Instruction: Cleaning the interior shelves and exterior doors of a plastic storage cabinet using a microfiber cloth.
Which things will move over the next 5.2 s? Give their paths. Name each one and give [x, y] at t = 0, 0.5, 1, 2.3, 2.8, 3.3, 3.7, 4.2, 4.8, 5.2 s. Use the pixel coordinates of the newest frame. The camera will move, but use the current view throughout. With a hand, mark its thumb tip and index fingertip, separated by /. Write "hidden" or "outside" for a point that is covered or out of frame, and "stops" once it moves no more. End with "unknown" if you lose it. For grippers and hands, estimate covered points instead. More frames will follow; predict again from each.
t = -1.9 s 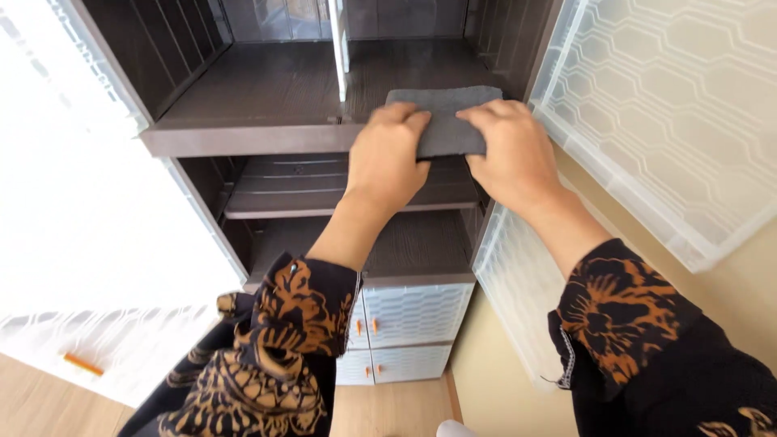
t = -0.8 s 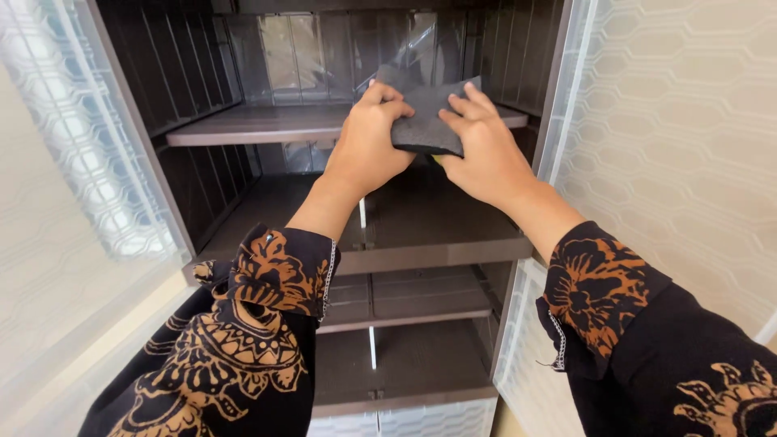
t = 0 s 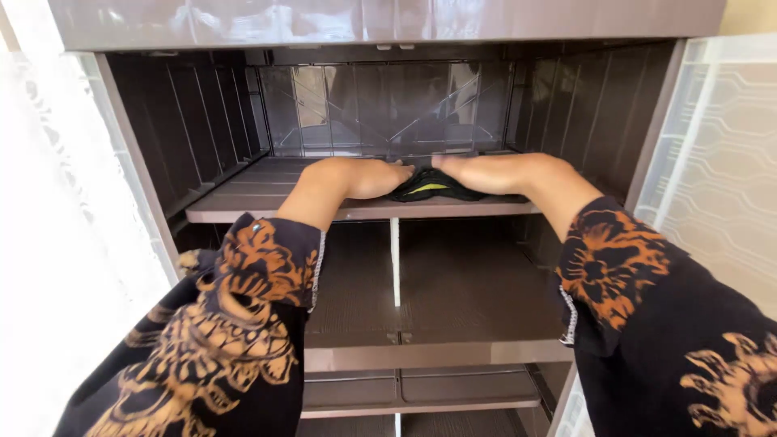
gray microfiber cloth: [433, 181] [432, 184] [437, 188] [515, 182] [500, 190] [400, 208] [381, 187] [383, 184] [322, 213] [301, 199]
left hand: [414, 168]/[404, 174] [413, 189]/[411, 171] [419, 192]/[419, 184] [504, 199]/[498, 202] [486, 205]/[474, 213] [385, 212]/[375, 221] [377, 183]/[361, 190] [372, 181]/[356, 188] [307, 219]/[297, 208] [288, 203]/[273, 210]
right hand: [438, 163]/[441, 163] [443, 183]/[445, 171] [459, 190]/[455, 179] [515, 187]/[516, 189] [508, 195]/[516, 208] [414, 209]/[414, 205] [386, 183]/[393, 185] [386, 180]/[391, 185] [332, 219]/[338, 213] [305, 201]/[314, 197]

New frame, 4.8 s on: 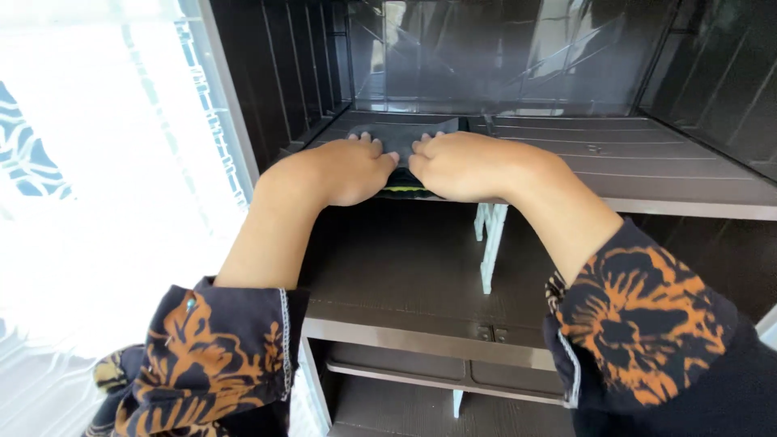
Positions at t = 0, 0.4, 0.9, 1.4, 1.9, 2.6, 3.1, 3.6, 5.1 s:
gray microfiber cloth: [406, 151] [381, 135] [379, 127] [354, 138] [338, 138] [384, 362] outside [232, 335] outside
left hand: [392, 155]/[377, 144] [369, 138]/[351, 146] [368, 129]/[353, 133] [337, 143]/[327, 136] [329, 147]/[314, 130] [362, 337]/[355, 303] outside outside outside
right hand: [418, 157]/[420, 153] [387, 137]/[393, 135] [384, 129]/[393, 121] [349, 143]/[367, 143] [346, 177]/[363, 118] [446, 399]/[423, 341] outside/[362, 427] [249, 299]/[227, 283] outside

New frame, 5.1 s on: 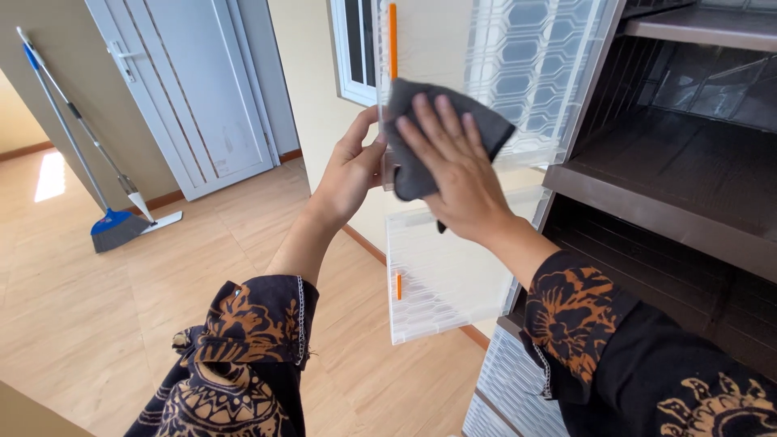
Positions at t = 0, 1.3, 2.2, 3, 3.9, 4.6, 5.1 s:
gray microfiber cloth: [444, 136] [442, 13] [432, 51] [639, 187] outside hidden hidden
left hand: [384, 135]/[394, 110] [358, 38]/[366, 9] [368, 50]/[372, 19] [530, 174]/[515, 169] outside unknown
right hand: [415, 181]/[395, 121] [407, 26]/outside [397, 81]/[399, 4] [684, 155]/[652, 143] outside unknown

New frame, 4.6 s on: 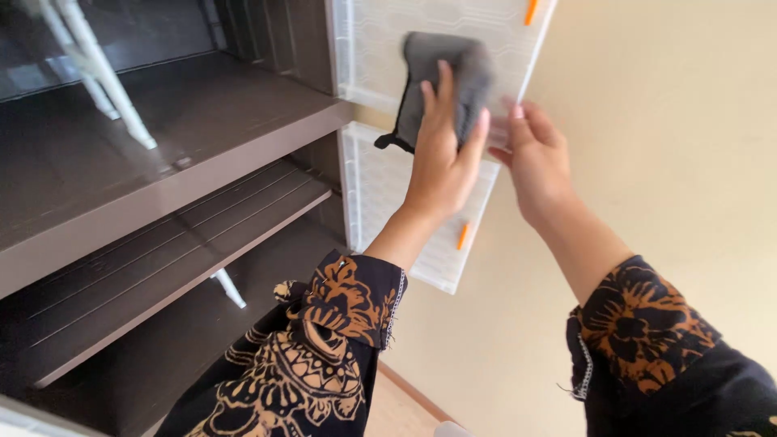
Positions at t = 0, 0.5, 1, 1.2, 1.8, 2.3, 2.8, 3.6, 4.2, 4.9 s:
gray microfiber cloth: [444, 92] [374, 68] [483, 37] [433, 20] outside outside [390, 33] [349, 233] [242, 367] [83, 328]
left hand: [486, 113]/[446, 63] [414, 54]/[380, 24] [535, 59]/outside [487, 19]/outside outside outside [441, 33]/outside [281, 200]/[335, 194] [189, 367]/[200, 366] [23, 348]/outside
right hand: [515, 113]/[501, 101] [517, 87]/[492, 86] [522, 88]/[498, 88] [522, 86]/[498, 88] [514, 98]/[490, 102] [517, 92]/[495, 97] [510, 95]/[490, 100] [413, 184]/[408, 202] [254, 329]/[254, 328] [127, 298]/[129, 263]

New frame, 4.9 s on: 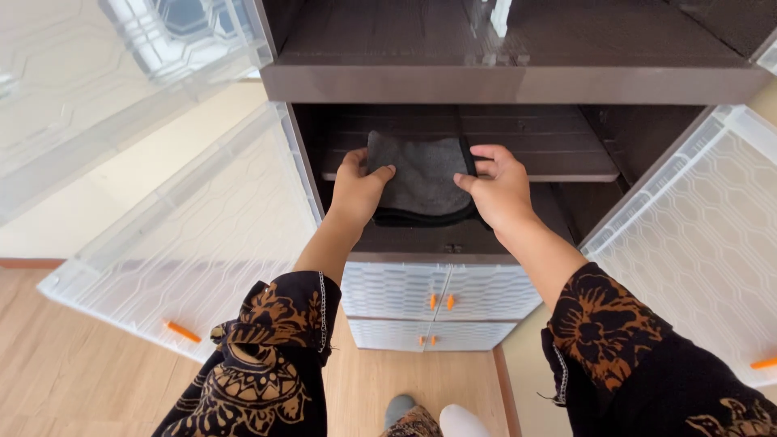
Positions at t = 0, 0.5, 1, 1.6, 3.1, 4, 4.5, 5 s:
gray microfiber cloth: [420, 178] [424, 177] [411, 162] [413, 116] [370, 90] [373, 58] [398, 73] [443, 90]
left hand: [392, 168]/[375, 155] [402, 191]/[394, 167] [399, 194]/[405, 150] [414, 110]/[404, 93] [371, 81]/[362, 67] [377, 63]/[369, 47] [404, 88]/[395, 69] [435, 159]/[434, 101]
right hand: [457, 177]/[471, 150] [446, 187]/[447, 169] [429, 192]/[434, 154] [430, 107]/[439, 92] [385, 84]/[391, 69] [384, 68]/[390, 51] [416, 91]/[419, 72] [458, 138]/[456, 100]

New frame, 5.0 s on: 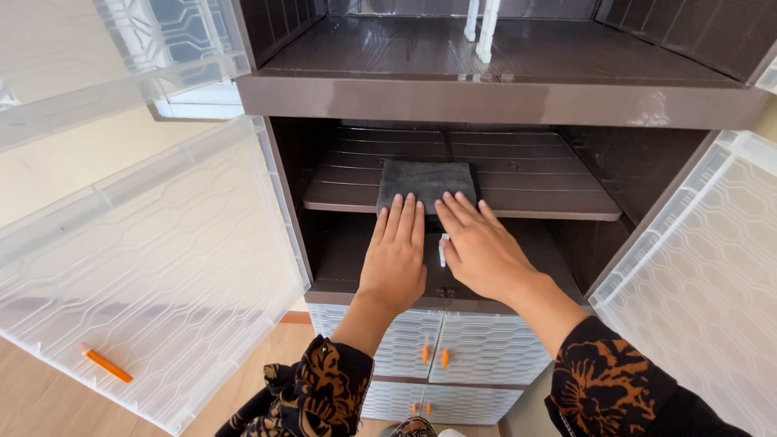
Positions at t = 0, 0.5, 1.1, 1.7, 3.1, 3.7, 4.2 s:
gray microfiber cloth: [427, 193] [420, 168] [436, 174] [483, 207] [505, 185] [560, 176] [567, 121]
left hand: [421, 261]/[418, 204] [436, 223]/[411, 168] [439, 208]/[422, 180] [483, 253]/[472, 212] [506, 219]/[487, 185] [569, 211]/[549, 176] [574, 143]/[553, 120]
right hand: [443, 242]/[441, 202] [435, 188]/[436, 170] [453, 201]/[452, 183] [507, 239]/[502, 219] [523, 223]/[524, 197] [580, 205]/[584, 187] [582, 141]/[586, 127]

